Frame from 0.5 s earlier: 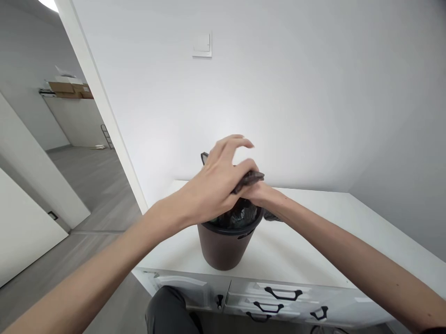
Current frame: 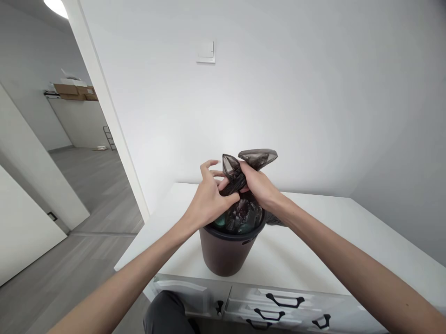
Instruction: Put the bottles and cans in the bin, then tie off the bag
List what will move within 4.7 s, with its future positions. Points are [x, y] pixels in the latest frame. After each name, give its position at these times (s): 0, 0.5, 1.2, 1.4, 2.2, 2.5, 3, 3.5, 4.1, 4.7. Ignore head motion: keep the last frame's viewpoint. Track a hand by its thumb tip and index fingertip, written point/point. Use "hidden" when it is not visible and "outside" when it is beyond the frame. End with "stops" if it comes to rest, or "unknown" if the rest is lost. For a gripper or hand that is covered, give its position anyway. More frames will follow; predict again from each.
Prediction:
brown plastic waste bin: [228, 241] [228, 241] [228, 241] [228, 241] [228, 241] [228, 241] [228, 244] [228, 224] [219, 208] [219, 208]
black trash bag filled with bottles and cans: [238, 212] [239, 215] [236, 210] [232, 211] [226, 215] [228, 214] [293, 209] [349, 204] [331, 244] [333, 245]
left hand: [239, 196]/[221, 163] [236, 193]/[245, 204] [238, 168]/[240, 191] [235, 169]/[235, 188] [216, 171]/[213, 187] [209, 192]/[204, 184] [220, 228]/[206, 210] [225, 228]/[216, 222] [217, 209]/[210, 202] [181, 226]/[176, 222]
right hand: [233, 155]/[224, 177] [247, 183]/[255, 199] [250, 177]/[244, 180] [248, 185]/[234, 179] [234, 208]/[231, 196] [222, 195]/[233, 199] unknown

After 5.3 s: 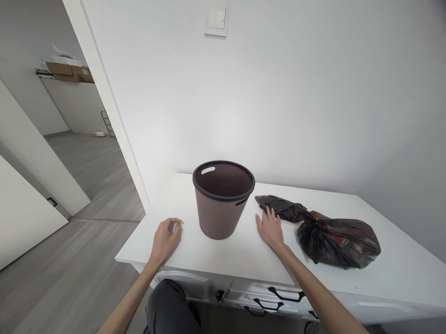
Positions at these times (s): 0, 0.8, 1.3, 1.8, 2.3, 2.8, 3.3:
empty black trash bag: [282, 208] [252, 283] [234, 312] outside [231, 287] [245, 304] [236, 312]
left hand: [179, 225]/[181, 223] [206, 259]/[212, 249] [207, 307]/[207, 272] outside/[92, 323] outside [230, 331]/[241, 311] [191, 321]/[188, 286]
right hand: [258, 216]/[263, 211] [309, 291]/[285, 264] [301, 316]/[272, 269] [275, 327]/[267, 316] outside outside outside

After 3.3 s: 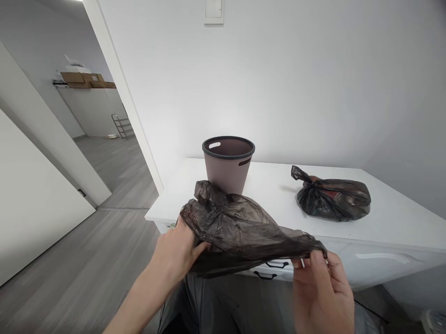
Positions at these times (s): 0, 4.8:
empty black trash bag: [237, 232] [230, 151]
left hand: [204, 240]/[200, 222] [193, 143]/[192, 141]

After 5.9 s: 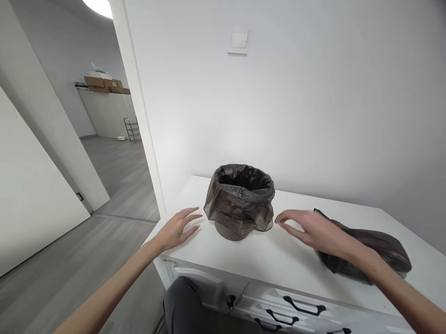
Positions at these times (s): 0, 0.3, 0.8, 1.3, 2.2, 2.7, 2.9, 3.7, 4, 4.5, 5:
brown plastic waste bin: [238, 204] [238, 204] [258, 194] [308, 193] [319, 194] stops
empty black trash bag: [240, 196] [240, 196] [260, 186] [313, 185] [321, 187] stops
left hand: [198, 227]/[203, 219] [188, 226]/[187, 216] [184, 226]/[183, 218] stops
right hand: [280, 227]/[273, 225] [261, 209]/[256, 193] [269, 193]/[289, 196] [319, 187]/[326, 190] [292, 212]/[293, 207] [268, 252]/[265, 235] [266, 252]/[266, 233] unknown

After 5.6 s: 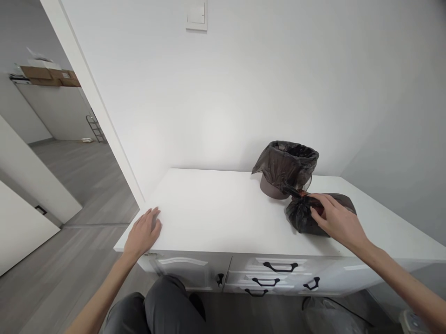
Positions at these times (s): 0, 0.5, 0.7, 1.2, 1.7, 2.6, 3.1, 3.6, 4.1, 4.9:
black trash bag filled with bottles and cans: [319, 214] [317, 216] [301, 222] [233, 217] [233, 223] [240, 223] [241, 224] [242, 224] [241, 224] [239, 227]
left hand: [158, 221]/[159, 212] [158, 222]/[159, 213] [158, 220]/[159, 211] [221, 224]/[216, 219] [224, 236]/[216, 235] [227, 237]/[222, 236] [230, 246]/[219, 242] [220, 236]/[216, 233] [222, 234]/[227, 232] [224, 240]/[225, 231]
right hand: [312, 209]/[308, 198] [308, 205]/[305, 200] [298, 212]/[294, 207] [229, 217]/[221, 213] [240, 220]/[230, 217] [239, 235]/[244, 236] [257, 229]/[259, 235] [265, 228]/[269, 233] [254, 232]/[249, 229] [256, 233]/[256, 233]

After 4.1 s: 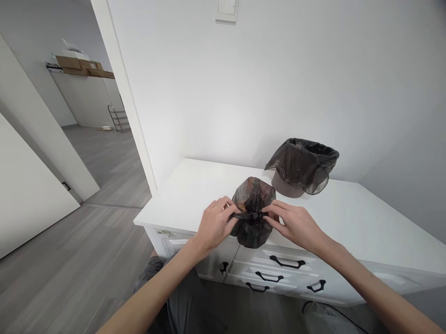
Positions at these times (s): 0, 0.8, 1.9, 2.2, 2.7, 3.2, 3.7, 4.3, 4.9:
black trash bag filled with bottles and cans: [253, 211] [251, 212] [243, 217] [235, 208] [232, 207] [233, 208] [227, 213] [229, 222] [233, 221]
left hand: [235, 216]/[239, 215] [237, 219]/[240, 211] [215, 208]/[217, 203] [201, 196]/[201, 188] [213, 214]/[215, 203] [211, 213]/[217, 204] [191, 243]/[211, 239] [197, 268]/[205, 271] [223, 233]/[226, 220]
right hand: [267, 216]/[262, 213] [270, 216]/[269, 217] [271, 213]/[267, 215] [254, 205]/[251, 209] [256, 207]/[254, 210] [257, 210]/[255, 212] [257, 215]/[254, 214] [262, 217]/[258, 216] [259, 216]/[255, 218]

